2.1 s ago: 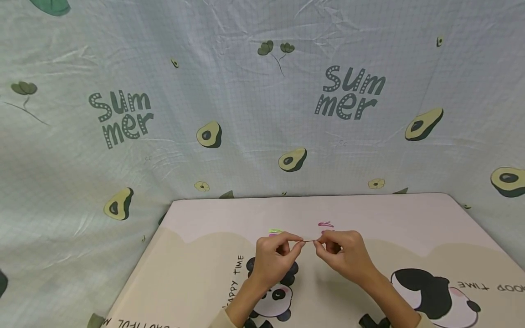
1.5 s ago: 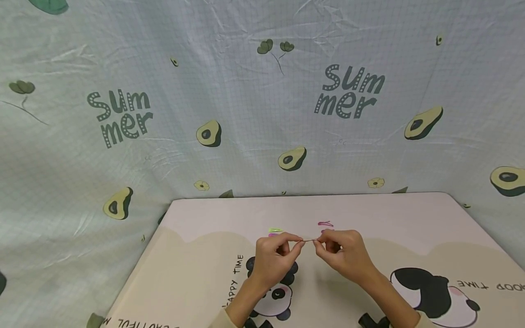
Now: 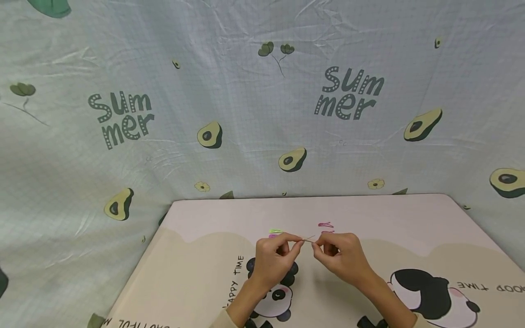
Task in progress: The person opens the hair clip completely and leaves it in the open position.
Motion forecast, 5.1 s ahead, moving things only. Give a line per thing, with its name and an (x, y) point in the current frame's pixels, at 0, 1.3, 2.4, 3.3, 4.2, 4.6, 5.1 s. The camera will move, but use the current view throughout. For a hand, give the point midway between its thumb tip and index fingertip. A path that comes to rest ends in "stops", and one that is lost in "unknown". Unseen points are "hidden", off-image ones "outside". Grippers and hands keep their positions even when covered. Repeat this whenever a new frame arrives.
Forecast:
dark red snap hair clip: (308, 240) (307, 238) (307, 236) (306, 220) (308, 209) (309, 219) (307, 224)
left hand: (299, 242) (297, 240) (297, 239) (297, 224) (299, 209) (299, 219) (298, 224)
right hand: (311, 248) (312, 244) (311, 243) (312, 227) (311, 214) (311, 222) (311, 226)

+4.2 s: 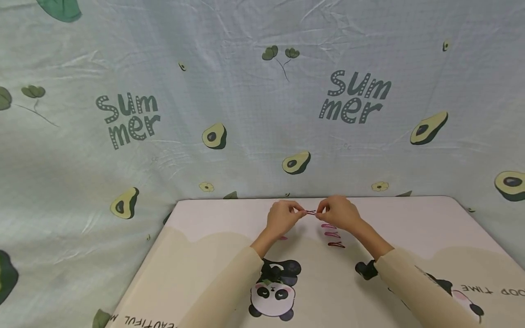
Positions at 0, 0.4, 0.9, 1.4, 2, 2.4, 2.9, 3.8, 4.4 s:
dark red snap hair clip: (311, 212) (312, 223) (310, 228) stops
left hand: (302, 212) (302, 222) (301, 227) (300, 226) (299, 223) (287, 216) (274, 222) (270, 230) (270, 230)
right hand: (314, 217) (314, 225) (314, 230) (313, 228) (313, 222) (308, 216) (285, 223) (281, 230) (282, 231)

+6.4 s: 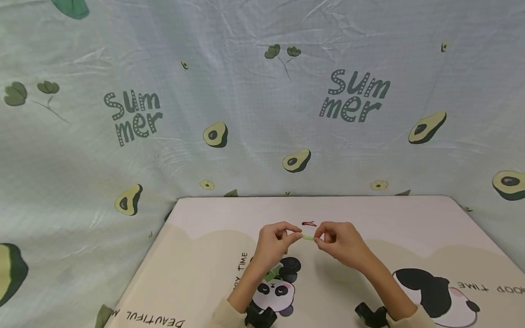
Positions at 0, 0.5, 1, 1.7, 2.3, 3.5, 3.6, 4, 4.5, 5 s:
left hand: (299, 234) (304, 239) (304, 241) (302, 241) (304, 244) (302, 245) stops

